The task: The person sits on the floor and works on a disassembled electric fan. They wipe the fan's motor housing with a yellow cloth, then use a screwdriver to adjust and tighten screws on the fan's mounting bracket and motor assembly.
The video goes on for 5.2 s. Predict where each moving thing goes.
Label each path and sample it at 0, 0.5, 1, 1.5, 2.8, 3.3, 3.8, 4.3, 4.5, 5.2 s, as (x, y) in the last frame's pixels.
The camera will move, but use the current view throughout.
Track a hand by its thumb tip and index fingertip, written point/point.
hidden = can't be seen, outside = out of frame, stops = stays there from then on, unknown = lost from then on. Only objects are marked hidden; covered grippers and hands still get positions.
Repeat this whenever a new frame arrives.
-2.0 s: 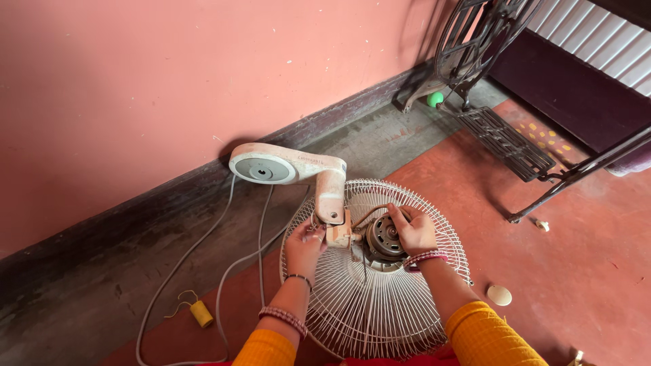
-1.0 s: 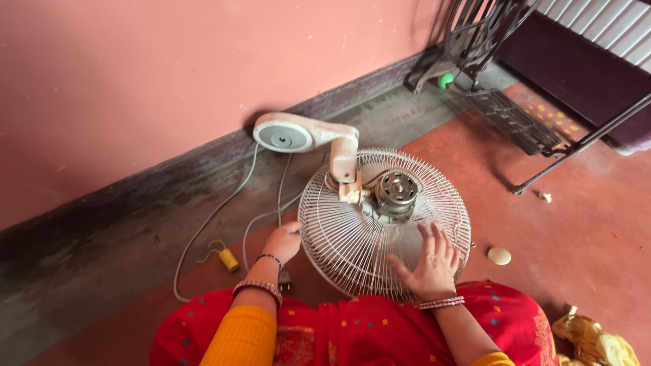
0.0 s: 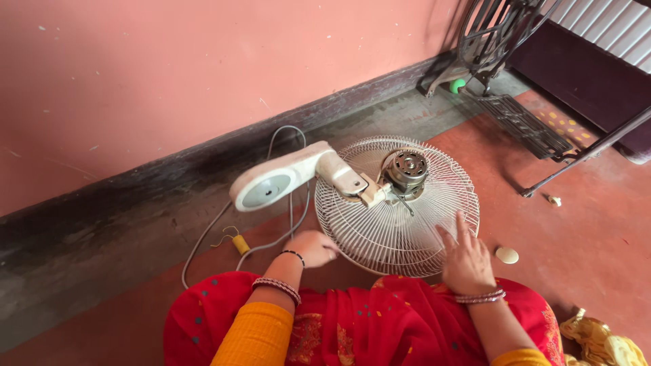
white electric fan with wire guard and mounting base: (381, 193) (387, 196) (382, 197) (395, 203) (394, 202) (398, 195) stops
round cream plastic knob: (507, 255) (507, 255) (507, 255) (507, 255) (492, 273) (422, 263) (318, 249) (311, 261) stops
left hand: (332, 256)/(336, 251) (287, 210)/(273, 185) (290, 235)/(268, 217) (355, 248)/(352, 205) (385, 285)/(405, 251) (296, 234)/(292, 218) (293, 218)/(308, 231) (293, 215)/(291, 238) (296, 215)/(289, 240) (299, 216)/(282, 242)
right hand: (448, 261)/(437, 225) (455, 256)/(450, 228) (437, 250)/(432, 228) (431, 257)/(427, 232) (497, 281)/(499, 262) (452, 248)/(461, 220) (316, 268)/(318, 236) (314, 277)/(318, 249) (314, 275)/(319, 250) (315, 275)/(318, 254)

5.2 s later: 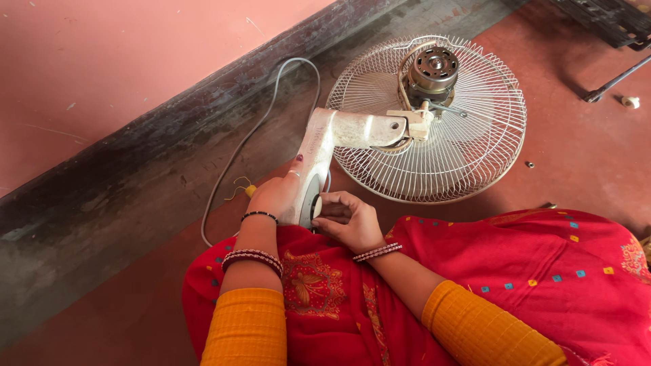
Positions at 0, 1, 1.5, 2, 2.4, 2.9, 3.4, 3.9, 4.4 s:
white electric fan with wire guard and mounting base: (415, 124) (405, 121) (399, 120) (401, 120) (405, 120) (406, 116) (412, 118) (400, 119) (393, 116)
round cream plastic knob: (316, 207) (306, 201) (303, 202) (306, 202) (308, 201) (318, 197) (326, 201) hidden hidden
left hand: (295, 160)/(284, 190) (313, 153)/(293, 176) (314, 153)/(297, 172) (313, 154)/(293, 178) (314, 153)/(293, 176) (324, 181)/(316, 184) (285, 142)/(302, 150) (295, 151)/(296, 139) (299, 136)/(310, 155)
right hand: (317, 223)/(320, 200) (316, 222)/(321, 195) (317, 225)/(319, 199) (316, 224)/(320, 199) (315, 222)/(319, 198) (324, 216)/(329, 195) (336, 207)/(329, 194) (320, 207)/(319, 180) (332, 203)/(330, 175)

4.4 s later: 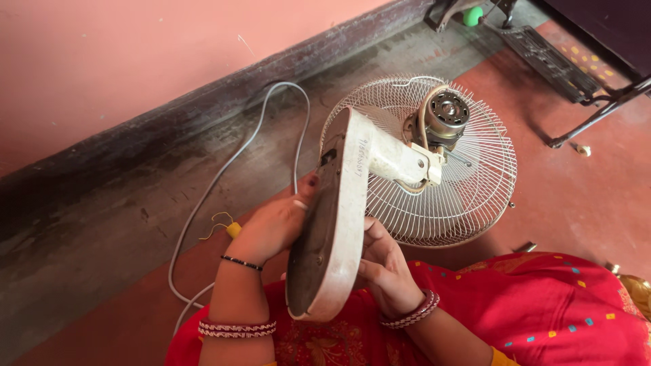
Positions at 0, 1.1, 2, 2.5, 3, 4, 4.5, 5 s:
white electric fan with wire guard and mounting base: (409, 166) (415, 175) (411, 151) (405, 149) (403, 158) (402, 168) stops
round cream plastic knob: hidden (450, 225) (413, 216) (414, 202) (428, 200) (368, 248) (347, 244) (349, 257)
yellow capacitor with wires: (234, 230) (234, 230) (234, 230) (234, 230) (234, 230) (234, 230) (232, 209) (230, 183)
left hand: (314, 184)/(315, 200) (354, 276)/(336, 151) (331, 195)/(292, 154) (286, 212)/(262, 191) (258, 290)/(253, 244) (236, 223)/(228, 218) (251, 233)/(239, 227) (243, 186)/(233, 178)
right hand: (356, 264)/(349, 229) (474, 237)/(429, 211) (427, 248)/(416, 200) (413, 226)/(418, 195) (426, 218)/(439, 196) (378, 269)/(373, 239) (369, 287)/(348, 254) (396, 269)/(393, 259)

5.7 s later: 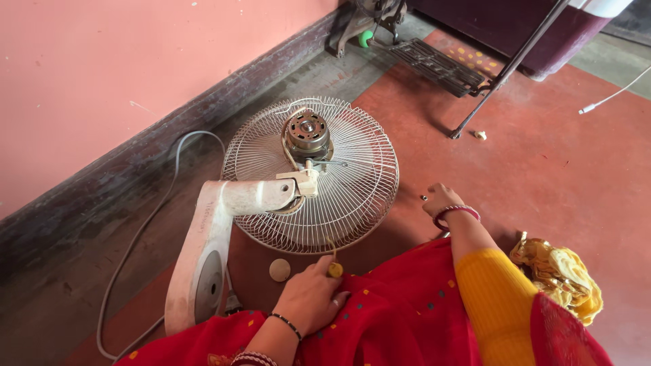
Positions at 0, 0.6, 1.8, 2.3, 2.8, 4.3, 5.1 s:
yellow capacitor with wires: (335, 269) (321, 272) hidden hidden hidden (315, 266) (315, 266)
metal bolt: (446, 232) (446, 232) (446, 232) (446, 232) (464, 201) (269, 175) (282, 159)
small metal nut: (423, 197) hidden hidden hidden hidden hidden (332, 225)
left hand: (346, 296)/(337, 285) (329, 303)/(317, 288) (388, 239)/(384, 192) (389, 229)/(382, 185) (388, 230)/(385, 179) (267, 184)/(262, 172) (280, 184)/(287, 160)
right hand: (429, 205)/(433, 188) (425, 203)/(423, 202) (473, 203)/(460, 197) (479, 222)/(489, 228) (475, 189)/(470, 192) (331, 230)/(324, 211) (326, 239)/(319, 221)

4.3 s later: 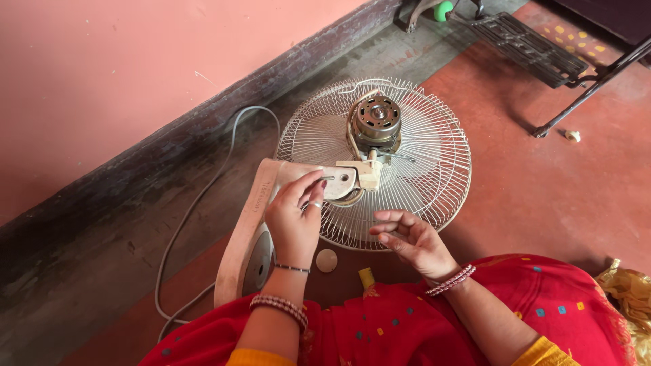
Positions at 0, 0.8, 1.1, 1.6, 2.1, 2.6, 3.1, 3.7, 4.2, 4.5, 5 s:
metal bolt: (327, 178) (344, 164) (342, 168) (338, 176) (340, 179) (338, 173) (340, 171) (332, 163) (332, 163) (352, 149) (363, 167)
left hand: (322, 185)/(319, 172) (336, 186)/(346, 161) (337, 182)/(346, 162) (334, 184)/(335, 170) (336, 189)/(335, 176) (333, 181)/(330, 172) (338, 180)/(338, 169) (341, 209)/(324, 144) (233, 243)/(206, 194) (223, 210)/(178, 150) (256, 252)/(239, 215)
right hand: (384, 238)/(377, 216) (376, 247)/(370, 225) (377, 247)/(370, 226) (377, 247)/(369, 226) (379, 239)/(373, 222) (379, 238)/(373, 223) (377, 239)/(372, 224) (367, 218)/(355, 200) (374, 220)/(364, 190) (369, 222)/(358, 186) (373, 198)/(377, 176)

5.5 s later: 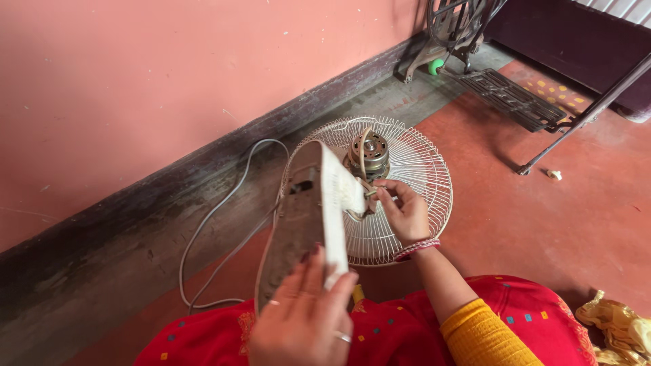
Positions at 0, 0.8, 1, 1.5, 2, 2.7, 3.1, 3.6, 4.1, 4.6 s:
white electric fan with wire guard and mounting base: (356, 195) (370, 201) (371, 201) (358, 197) (355, 205) (355, 207) (353, 205) (356, 207) (355, 205) (352, 197)
left hand: (340, 303)/(343, 274) (342, 215)/(334, 198) (341, 215)/(349, 208) (290, 248)/(313, 201) (248, 247)/(249, 244) (247, 254)/(246, 252) (245, 246)/(245, 244) (253, 253)/(251, 253) (242, 250)/(252, 239) (262, 236)/(277, 205)
right hand: (380, 192)/(377, 183) (412, 213)/(401, 208) (405, 214)/(395, 208) (376, 206)/(370, 194) (369, 198)/(370, 190) (366, 193)/(375, 200) (375, 195)/(379, 192) (375, 191)/(374, 207) (374, 187)/(368, 203) (374, 197)/(380, 207)

